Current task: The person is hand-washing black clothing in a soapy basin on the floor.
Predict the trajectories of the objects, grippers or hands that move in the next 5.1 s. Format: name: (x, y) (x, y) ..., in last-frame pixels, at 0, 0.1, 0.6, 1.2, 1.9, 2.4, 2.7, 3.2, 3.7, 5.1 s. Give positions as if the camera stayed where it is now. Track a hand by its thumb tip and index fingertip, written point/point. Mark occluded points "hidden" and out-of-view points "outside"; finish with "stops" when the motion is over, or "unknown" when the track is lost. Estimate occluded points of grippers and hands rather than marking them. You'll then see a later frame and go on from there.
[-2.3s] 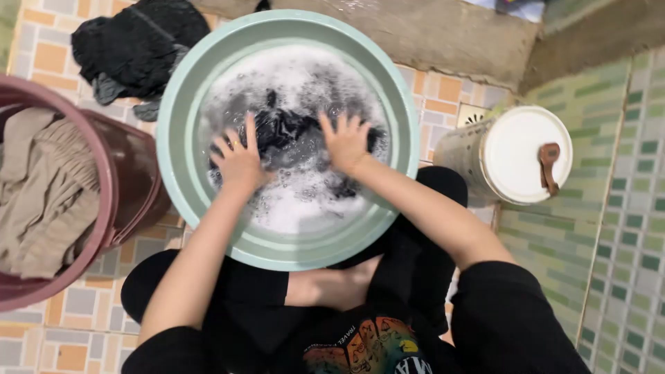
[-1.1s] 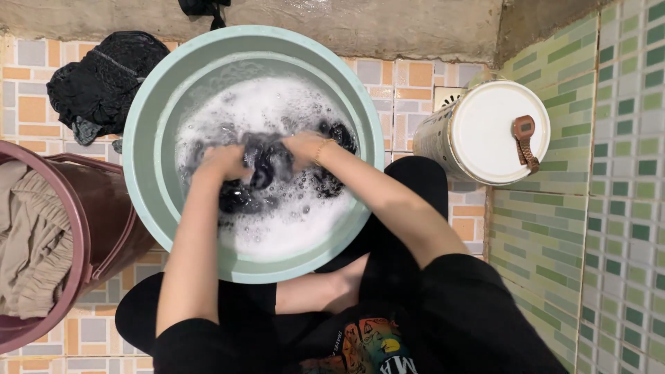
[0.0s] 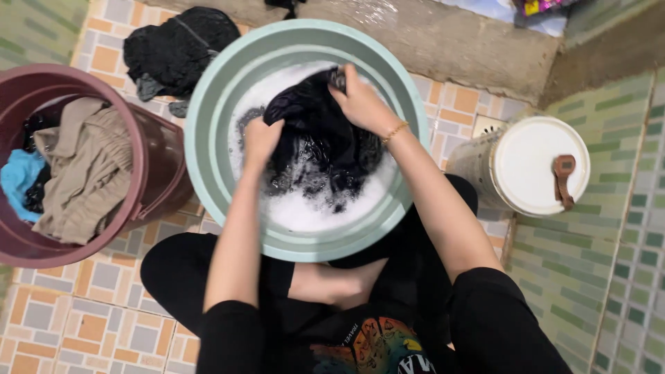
dark navy garment: (317, 130) (317, 137) (337, 142) (336, 133) (306, 136) (330, 105) (318, 122) (303, 134) (300, 124) (310, 133)
left hand: (285, 124)/(277, 126) (289, 121)/(281, 118) (288, 106)/(305, 112) (299, 114)/(306, 116) (306, 120)/(283, 110) (293, 121)/(289, 105) (304, 120)/(301, 110) (275, 91)/(293, 96) (280, 95)/(294, 96) (278, 107)/(271, 109)
right hand: (327, 92)/(337, 69) (320, 108)/(326, 81) (273, 149)/(290, 138) (278, 132)/(283, 132) (324, 131)/(320, 120) (352, 53)/(346, 28) (308, 107)/(310, 75) (264, 84)/(267, 88) (258, 116)/(269, 117) (306, 115)/(289, 99)

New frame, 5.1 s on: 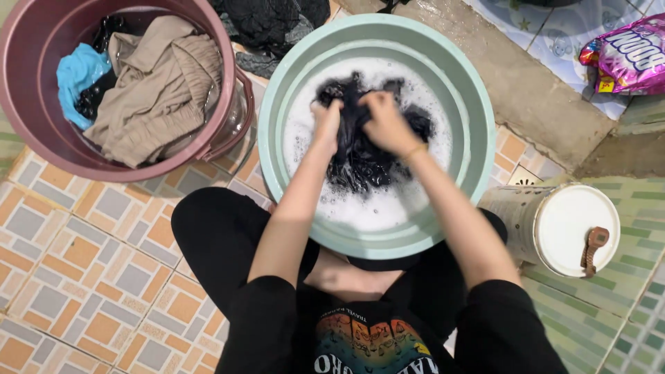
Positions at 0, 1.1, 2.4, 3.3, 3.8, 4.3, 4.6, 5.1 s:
dark navy garment: (362, 140) (370, 128) (379, 128) (391, 127) (382, 124) (419, 114) (378, 132) (391, 131)
left hand: (340, 102)/(329, 100) (370, 90)/(373, 103) (366, 104)/(361, 98) (351, 98)/(362, 104) (410, 118)/(409, 102) (390, 134)/(391, 128) (365, 119)/(358, 109) (348, 99)/(358, 92)
right hand: (370, 123)/(362, 101) (380, 106)/(392, 98) (394, 103)/(407, 97) (351, 102)/(363, 105) (374, 143)/(382, 107) (438, 89)/(446, 64) (383, 130)/(384, 107) (341, 133)/(350, 121)

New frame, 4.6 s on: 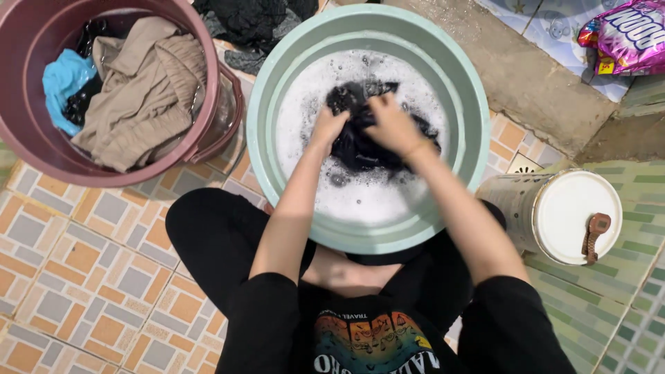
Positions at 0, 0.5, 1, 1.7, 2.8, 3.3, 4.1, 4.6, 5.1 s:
dark navy garment: (366, 130) (378, 128) (369, 136) (373, 123) (379, 139) (379, 123) (382, 122) (381, 116) (366, 131)
left hand: (352, 117)/(344, 108) (333, 98)/(343, 90) (354, 104)/(366, 115) (379, 147)/(387, 127) (342, 90)/(351, 99) (350, 97)/(362, 103) (365, 121)/(362, 105) (315, 83)/(326, 84) (326, 88)/(344, 95)
right hand: (370, 127)/(370, 104) (325, 135)/(334, 121) (379, 95)/(382, 98) (376, 155)/(374, 124) (343, 122)/(352, 107) (338, 120)/(351, 124) (412, 99)/(412, 100) (410, 79)/(396, 51) (322, 89)/(335, 83)

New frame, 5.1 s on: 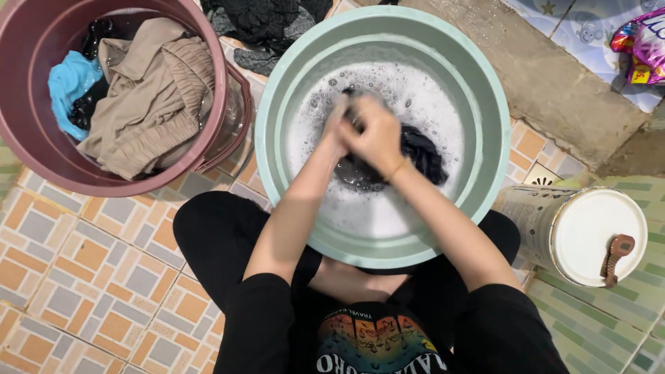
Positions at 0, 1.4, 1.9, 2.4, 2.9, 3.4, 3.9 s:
dark navy garment: (390, 151) (379, 133) (390, 135) (370, 145) (396, 132) (392, 120) (378, 135)
left hand: (346, 99)/(365, 107) (357, 111)/(354, 117) (348, 93)/(356, 86) (358, 94)/(375, 105) (395, 143)/(384, 111) (359, 103)/(355, 111) (337, 81)/(352, 90)
right hand: (346, 109)/(360, 101) (396, 114)/(387, 77) (338, 116)/(346, 118) (370, 93)/(375, 102) (400, 116)/(403, 120) (428, 59)/(441, 43) (335, 106)/(342, 88)

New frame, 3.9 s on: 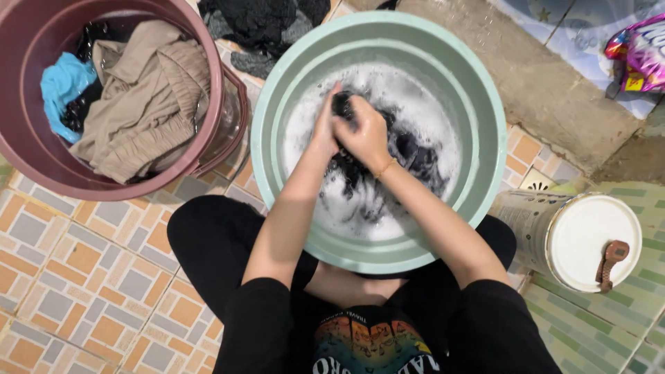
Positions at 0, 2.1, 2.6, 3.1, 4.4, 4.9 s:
dark navy garment: (379, 145) (488, 113) (436, 125) (348, 160) (390, 202) (419, 199)
left hand: (337, 91)/(352, 100) (524, 115)/(527, 56) (367, 100)/(366, 80) (340, 154)/(342, 140) (410, 221)/(388, 173) (413, 149)/(437, 119)

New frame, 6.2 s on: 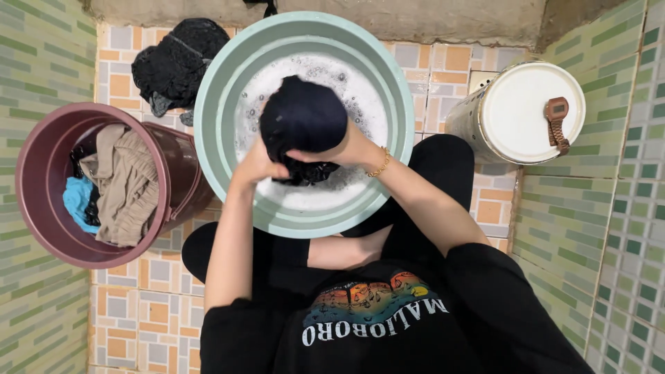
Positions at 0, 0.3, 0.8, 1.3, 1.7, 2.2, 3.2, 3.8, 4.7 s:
dark navy garment: (303, 125) (267, 135) (246, 126) (278, 106) (307, 114) (270, 89) (114, 181) (101, 184) (96, 187)
black and grey garment: (177, 64) (177, 64) (177, 64) (177, 64) (177, 64) (177, 64) (177, 64) (177, 64) (162, 76)
left hand: (295, 176)/(290, 107) (301, 168)/(296, 134) (279, 138)/(271, 117) (286, 124)/(269, 103) (312, 123)/(292, 111) (275, 117)/(223, 95) (148, 210)/(82, 169) (120, 205)/(57, 198) (125, 204)/(62, 200)
right hand: (295, 156)/(292, 111) (269, 164)/(264, 101) (285, 147)/(265, 87) (309, 76)/(274, 84) (312, 94)/(294, 94) (322, 94)/(308, 100) (290, 134)/(292, 138) (259, 134)/(263, 126) (138, 34)/(137, 20)

